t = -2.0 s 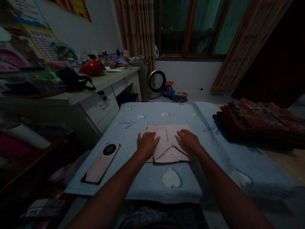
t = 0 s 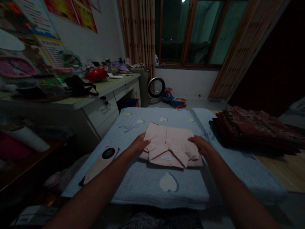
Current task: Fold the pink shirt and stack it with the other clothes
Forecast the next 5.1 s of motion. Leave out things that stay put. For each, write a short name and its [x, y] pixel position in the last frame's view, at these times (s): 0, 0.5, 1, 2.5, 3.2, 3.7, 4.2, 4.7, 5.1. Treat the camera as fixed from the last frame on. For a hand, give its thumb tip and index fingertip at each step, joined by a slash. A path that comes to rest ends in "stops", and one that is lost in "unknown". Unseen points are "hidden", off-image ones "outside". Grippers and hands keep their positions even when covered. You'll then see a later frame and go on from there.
pink collared shirt: [170, 146] [171, 153] [170, 153] [164, 153] [164, 153] [170, 151] [169, 155] stops
left hand: [151, 143]/[152, 137] [150, 134]/[151, 130] [142, 147]/[142, 145] [154, 135]/[155, 128] [145, 149]/[141, 147] [147, 131]/[145, 126] [175, 139]/[179, 135] [182, 136]/[181, 135] [181, 135]/[182, 134]
right hand: [188, 140]/[186, 139] [194, 158]/[196, 149] [179, 136]/[181, 131] [190, 155]/[191, 154] [180, 138]/[181, 139] [190, 147]/[189, 144] [190, 141]/[188, 139] [188, 142]/[186, 142] [187, 140]/[184, 141]

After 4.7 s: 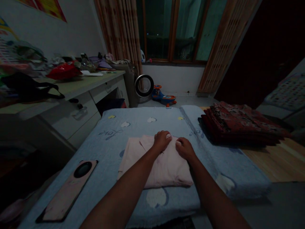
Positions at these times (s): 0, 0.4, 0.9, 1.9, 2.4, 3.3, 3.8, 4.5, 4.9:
left hand: [171, 138]/[170, 135] [170, 136]/[171, 135] [169, 136]/[170, 133] [168, 137]/[166, 133] [176, 150]/[175, 144] [176, 152]/[174, 142] stops

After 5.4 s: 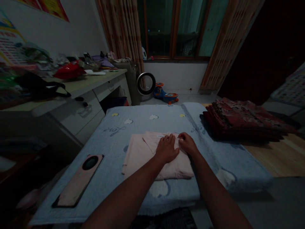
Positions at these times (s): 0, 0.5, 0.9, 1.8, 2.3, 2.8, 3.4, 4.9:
left hand: [179, 148]/[175, 136] [179, 148]/[175, 137] [172, 140]/[174, 137] [162, 136]/[162, 135] [162, 135]/[162, 135] [164, 137]/[163, 136] [164, 136]/[162, 137] [145, 139]/[147, 132]
right hand: [180, 140]/[178, 137] [178, 138]/[180, 140] [182, 135]/[180, 135] [169, 135]/[168, 133] [169, 134]/[168, 135] [168, 137]/[167, 135] [168, 136]/[167, 137] [170, 135]/[171, 131]

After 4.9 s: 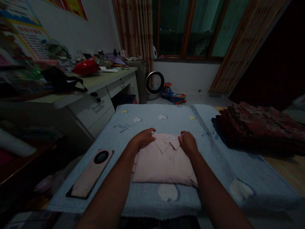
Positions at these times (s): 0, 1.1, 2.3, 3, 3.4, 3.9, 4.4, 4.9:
left hand: [155, 139]/[156, 132] [151, 136]/[152, 136] unknown
right hand: [180, 137]/[181, 133] [157, 146]/[155, 136] [154, 141]/[152, 137] [147, 136]/[146, 136] [147, 137]/[146, 137] [147, 137]/[146, 137] [147, 147]/[146, 145] [154, 149]/[152, 141]

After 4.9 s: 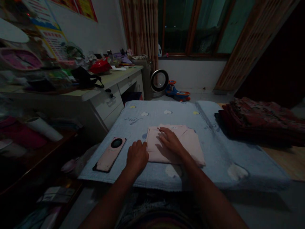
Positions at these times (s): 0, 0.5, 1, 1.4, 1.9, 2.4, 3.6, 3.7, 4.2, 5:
left hand: [145, 151]/[147, 147] [155, 131]/[155, 128] [154, 130]/[154, 129] [169, 134]/[171, 127] [178, 142]/[178, 134] [182, 162]/[189, 157] [190, 160]/[189, 160] [190, 161]/[190, 159] [190, 159]/[189, 156] [188, 148]/[186, 153]
right hand: [162, 137]/[160, 130] [193, 136]/[195, 133] [192, 133]/[191, 131] [186, 135]/[185, 130] [185, 140]/[186, 133] [198, 161]/[196, 157] [202, 162]/[198, 154] [201, 163]/[198, 152] [202, 160]/[197, 152] [202, 154]/[198, 149]

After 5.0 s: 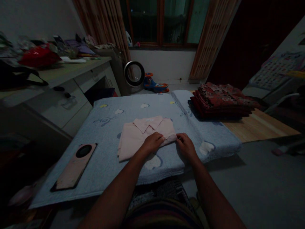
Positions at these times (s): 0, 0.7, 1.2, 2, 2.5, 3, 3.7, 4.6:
left hand: [164, 138]/[164, 143] [162, 152]/[165, 144] [162, 156]/[162, 143] [150, 139]/[147, 128] [139, 139]/[137, 128] [147, 134]/[143, 125] [141, 131]/[138, 123] [139, 140]/[132, 131]
right hand: [177, 140]/[174, 137] [179, 142]/[176, 141] [173, 148]/[171, 137] [154, 135]/[158, 127] [158, 134]/[161, 128] [149, 132]/[154, 123] unknown

